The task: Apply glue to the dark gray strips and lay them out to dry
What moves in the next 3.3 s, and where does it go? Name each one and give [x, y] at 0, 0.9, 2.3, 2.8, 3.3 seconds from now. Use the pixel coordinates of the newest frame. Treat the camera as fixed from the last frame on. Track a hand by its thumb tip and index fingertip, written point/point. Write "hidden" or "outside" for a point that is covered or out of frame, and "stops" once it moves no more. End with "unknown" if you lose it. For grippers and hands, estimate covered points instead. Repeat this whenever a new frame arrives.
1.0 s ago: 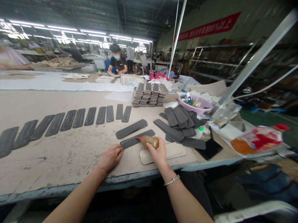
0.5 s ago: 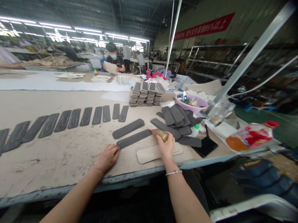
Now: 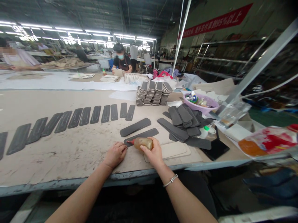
glue squeeze bottle with red nozzle: [142, 143] [171, 137] [165, 136] [170, 134] [173, 135]
right hand: [143, 146]/[148, 139] [170, 138]/[176, 135] [166, 138]/[172, 133] [169, 136]/[176, 132] [173, 136]/[180, 133]

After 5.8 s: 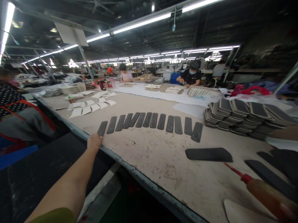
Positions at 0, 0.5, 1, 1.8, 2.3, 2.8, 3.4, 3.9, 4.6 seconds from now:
glue squeeze bottle with red nozzle: hidden [268, 193] [293, 202] outside [249, 200] [255, 204] outside [245, 200] [282, 218]
dark gray strip: [209, 154] [209, 154] [211, 154] [221, 169] [242, 185] [249, 192] stops
left hand: [103, 137]/[99, 137] [118, 131]/[116, 130] [195, 159]/[193, 158] [202, 170]/[198, 169] [205, 185]/[203, 184] stops

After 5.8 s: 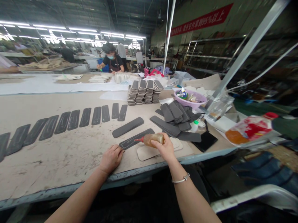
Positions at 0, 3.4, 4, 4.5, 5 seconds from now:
glue squeeze bottle with red nozzle: [153, 139] [160, 131] [164, 129] [165, 129] [146, 140]
dark gray strip: [136, 139] hidden [17, 162] stops
dark gray strip: [128, 128] [128, 128] [129, 126] [129, 126] [135, 135]
right hand: [154, 141]/[158, 135] [164, 131]/[167, 130] [170, 130]/[171, 130] [170, 130]/[172, 129] [148, 141]/[152, 135]

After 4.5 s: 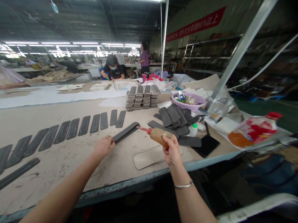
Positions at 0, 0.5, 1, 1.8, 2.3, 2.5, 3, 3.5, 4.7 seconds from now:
glue squeeze bottle with red nozzle: [160, 136] [141, 147] [132, 151] [151, 138] [132, 152] [135, 153] [154, 140] [139, 148] [155, 135]
dark gray strip: [126, 133] [130, 142] stops
left hand: [113, 143]/[113, 144] [119, 159]/[120, 158] [118, 160]/[120, 159] [118, 160]/[120, 159] [118, 160]/[120, 160] [118, 160]/[120, 160] [119, 160]/[120, 159] stops
right hand: [165, 137]/[167, 135] [143, 149]/[148, 142] [134, 154]/[138, 145] [150, 141]/[156, 135] [133, 155]/[137, 146] [136, 156]/[139, 147] [154, 142]/[159, 137] [141, 150]/[145, 142] [155, 138]/[161, 133]

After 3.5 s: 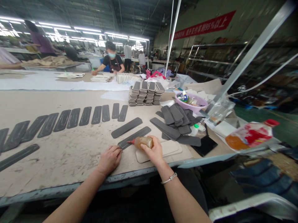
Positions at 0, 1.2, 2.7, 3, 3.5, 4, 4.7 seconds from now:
glue squeeze bottle with red nozzle: [143, 142] [158, 132] [157, 138] [163, 136] [161, 135] [161, 134] [156, 136]
dark gray strip: [134, 137] [134, 137] [136, 139] [136, 139] [132, 137] [50, 160] outside
left hand: [121, 152]/[122, 151] [122, 150]/[123, 150] [122, 150]/[122, 152] [121, 150]/[122, 152] [119, 152]/[119, 154] [15, 184]/[22, 183] outside
right hand: [145, 144]/[149, 137] [158, 134]/[164, 130] [157, 138]/[163, 134] [164, 137]/[169, 134] [164, 134]/[169, 134] [163, 135]/[168, 136] [158, 137]/[163, 136]

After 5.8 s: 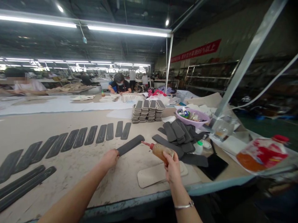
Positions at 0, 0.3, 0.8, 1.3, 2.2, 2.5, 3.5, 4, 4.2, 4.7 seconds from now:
glue squeeze bottle with red nozzle: [162, 151] [161, 152] [161, 152] [148, 162] [157, 154] [160, 153] [146, 166] [160, 155] [146, 163] [160, 155]
dark gray strip: [130, 145] [129, 144] [130, 144] [135, 159] stops
left hand: [118, 155]/[117, 158] [118, 155]/[117, 157] [119, 155]/[119, 157] [123, 174]/[124, 174] [123, 176]/[123, 175] [123, 176]/[124, 174] [123, 176]/[123, 177] [123, 176]/[123, 175] stops
right hand: [165, 151]/[168, 150] [165, 152]/[168, 150] [165, 152]/[168, 150] [148, 163]/[153, 156] [157, 156]/[163, 151] [160, 154]/[166, 150] [148, 167]/[152, 160] [159, 158]/[165, 152] [147, 166]/[151, 157] [160, 157]/[166, 151]

